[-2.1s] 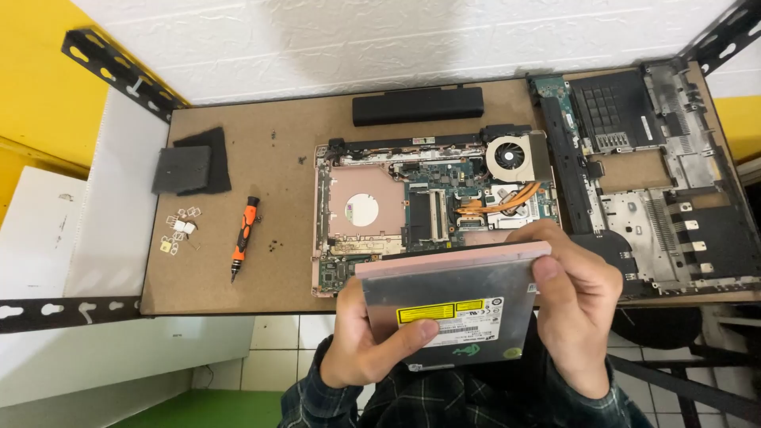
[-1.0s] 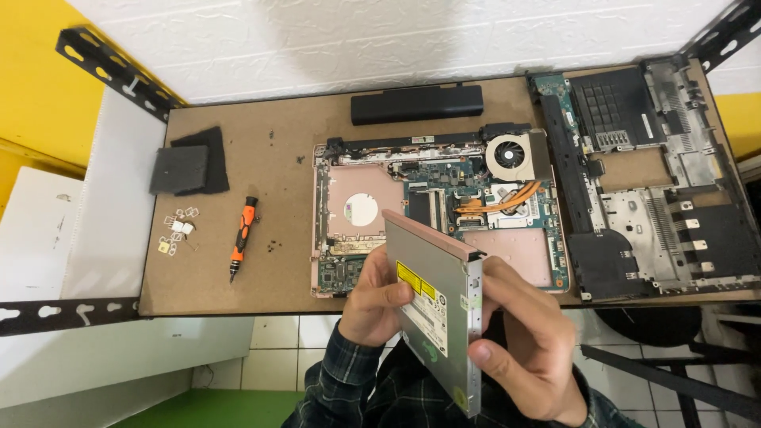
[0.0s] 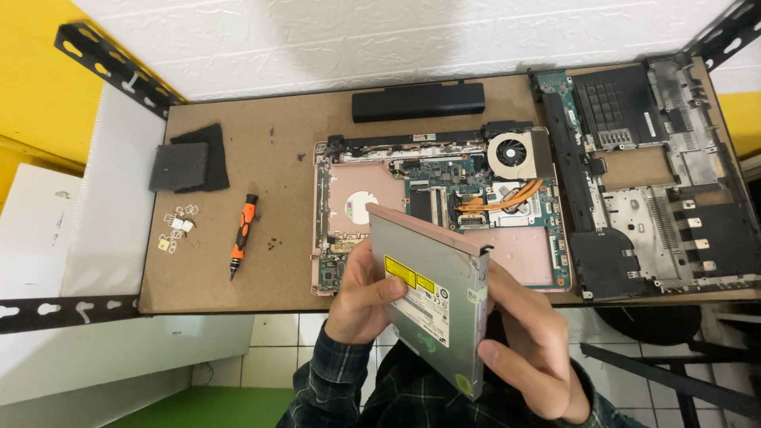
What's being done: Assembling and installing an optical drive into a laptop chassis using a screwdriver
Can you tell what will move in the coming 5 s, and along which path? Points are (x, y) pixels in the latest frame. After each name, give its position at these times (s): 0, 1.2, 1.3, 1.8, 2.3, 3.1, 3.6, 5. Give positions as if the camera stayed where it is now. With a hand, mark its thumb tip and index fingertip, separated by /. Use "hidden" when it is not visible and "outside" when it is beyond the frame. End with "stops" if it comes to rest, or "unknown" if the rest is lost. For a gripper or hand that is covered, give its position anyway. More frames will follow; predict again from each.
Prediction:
silver optical drive with pink bezel: (430, 297) (426, 302) (426, 300) (436, 307) (432, 313) (427, 262) (430, 265) (394, 254)
left hand: (405, 287)/(410, 242) (408, 311)/(396, 267) (409, 309)/(398, 272) (412, 291)/(422, 246) (414, 289)/(432, 247) (402, 272)/(382, 226) (409, 262)/(426, 236) (390, 265)/(440, 248)
right hand: (486, 341)/(461, 269) (479, 320)/(472, 272) (479, 322)/(472, 275) (466, 387)/(473, 280) (451, 394)/(467, 275) (490, 363)/(480, 255) (443, 362)/(456, 271) (377, 353)/(367, 310)

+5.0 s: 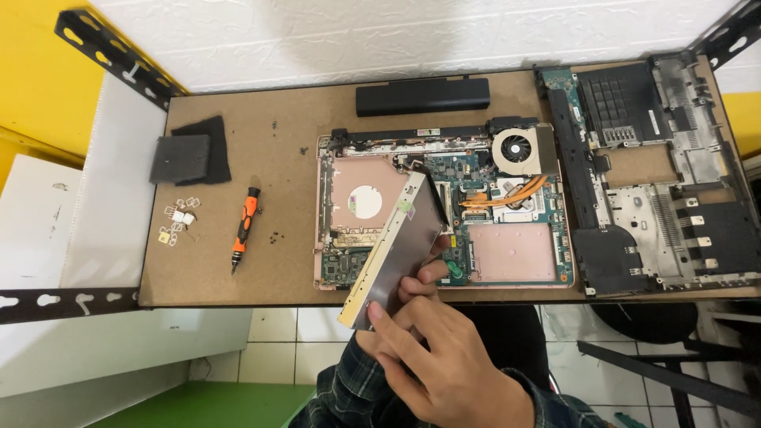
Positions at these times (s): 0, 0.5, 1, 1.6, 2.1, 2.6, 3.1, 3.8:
silver optical drive with pink bezel: (398, 250) (468, 243) (482, 266) (476, 265) (466, 268) (462, 265) stops
orange and black screwdriver: (244, 227) (244, 227) (240, 221) (332, 198) (385, 192) (384, 188) (402, 181) (413, 186)
left hand: (393, 261)/(444, 244) (443, 302)/(429, 249) (244, 236)/(220, 227) (342, 208)/(340, 196) (410, 199)/(396, 185) (407, 201)/(395, 182) (417, 199)/(415, 180) (427, 204)/(422, 198)
right hand: (382, 348)/(373, 306) (498, 264)/(524, 198) (512, 259)/(511, 218) (507, 263)/(495, 234) (485, 258)/(489, 212) (484, 247)/(502, 207) (485, 241)/(499, 207) (483, 242)/(494, 214)

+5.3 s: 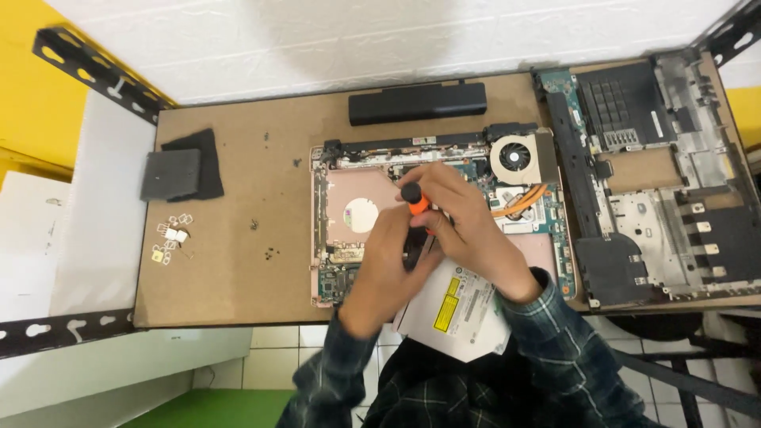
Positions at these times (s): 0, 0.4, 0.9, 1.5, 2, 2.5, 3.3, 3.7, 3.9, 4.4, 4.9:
silver optical drive with pink bezel: (458, 309) (456, 303) (453, 307) (457, 326) (461, 328) (486, 274) (604, 312) (607, 316) (592, 308) (555, 316) (554, 309)
orange and black screwdriver: (417, 204) (423, 205) (436, 213) (552, 240) (591, 220) (557, 319) hidden hidden hidden hidden hidden
left hand: (446, 248)/(428, 211) (419, 323)/(388, 317) (402, 319)/(401, 311) (384, 325)/(390, 313) (379, 312)/(388, 300) (404, 301)/(397, 298) (324, 244)/(318, 236) (351, 245)/(352, 232) (348, 248)/(353, 225) (525, 384)/(516, 285) (544, 369)/(539, 307)
right hand: (404, 212)/(404, 208) (418, 213)/(401, 201) (430, 218)/(416, 216) (557, 243)/(549, 227) (629, 197)/(606, 193) (568, 293)/(529, 250) (643, 316)/(621, 266) (642, 323)/(623, 283) (626, 313)/(608, 275) (582, 315)/(566, 292) (582, 297)/(591, 314)

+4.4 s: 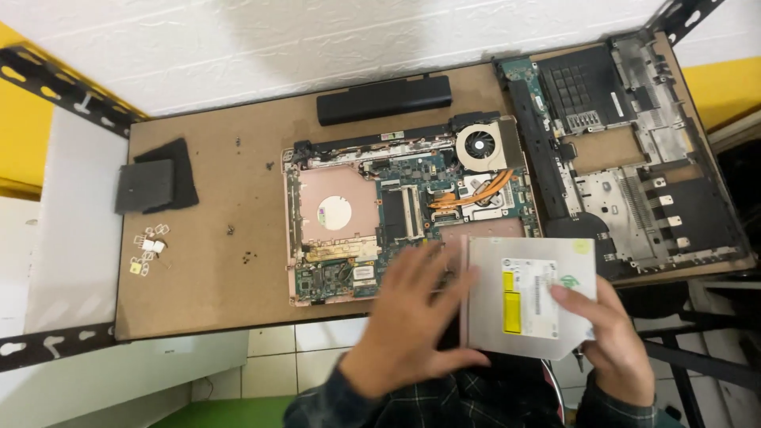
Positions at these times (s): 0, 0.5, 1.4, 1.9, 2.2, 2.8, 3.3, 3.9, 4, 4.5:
silver optical drive with pink bezel: (527, 296) (522, 288) (516, 269) (504, 263) (501, 267) (519, 272) (515, 276) (507, 219) (489, 226) (485, 224)
orange and black screwdriver: hidden hidden (599, 279) (516, 261) (502, 261) (495, 264) (502, 272) (347, 159) (345, 162) (355, 179)
left hand: (490, 361)/(478, 266) (512, 346)/(505, 287) (517, 333)/(499, 278) (522, 326)/(502, 273) (513, 320)/(515, 282) (508, 327)/(504, 288) (510, 342)/(506, 290) (364, 189)/(323, 134) (373, 179)/(350, 133) (387, 183)/(375, 166)
right hand: (551, 293)/(536, 273) (548, 274)/(560, 291) (599, 279)/(591, 262) (505, 263)/(507, 244) (486, 264)/(502, 259) (538, 320)/(581, 281) (533, 300)/(543, 277) (547, 226)/(525, 188) (531, 225)/(508, 195) (501, 242)/(505, 193)

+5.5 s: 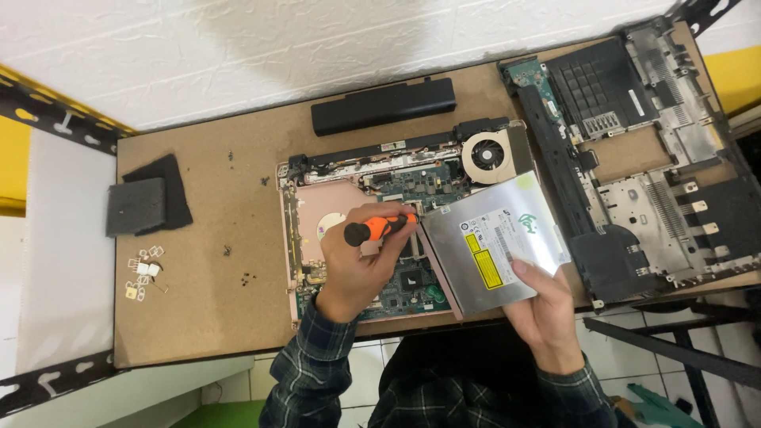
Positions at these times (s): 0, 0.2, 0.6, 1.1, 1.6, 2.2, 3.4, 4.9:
orange and black screwdriver: (380, 227) (388, 225) (399, 220) (379, 211) (407, 215) (397, 218) (398, 216) (390, 214)
left hand: (409, 224)/(395, 210) (419, 221)/(403, 209) (418, 224)/(431, 211) (427, 206)/(412, 202) (425, 222)/(434, 211) (419, 219)/(423, 181) (425, 225)/(433, 204) (427, 217)/(404, 205)

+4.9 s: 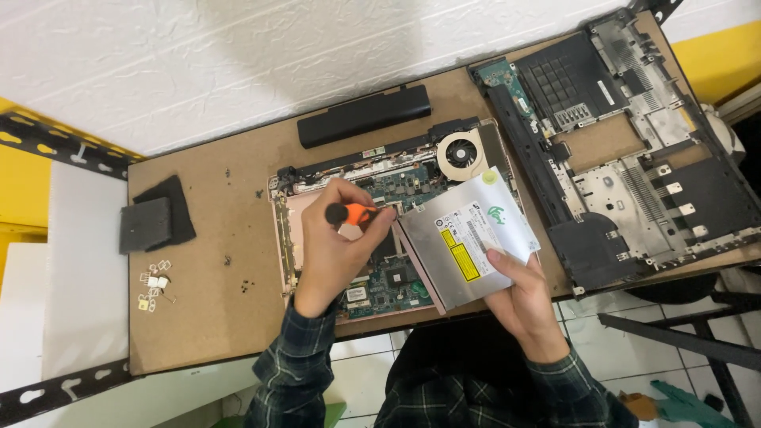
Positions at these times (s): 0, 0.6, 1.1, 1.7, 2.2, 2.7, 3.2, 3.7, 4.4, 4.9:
orange and black screwdriver: (357, 214) (381, 219) (362, 216) (363, 228) (346, 213) (354, 223) (317, 224) (276, 220) stops
left hand: (391, 214)/(369, 205) (390, 227)/(390, 209) (392, 233)/(396, 209) (385, 232)/(376, 181) (388, 203)/(372, 194) (391, 224)/(378, 210) (354, 195)/(345, 221) (275, 200)/(296, 209) (291, 204)/(308, 213) (293, 211)/(313, 211)

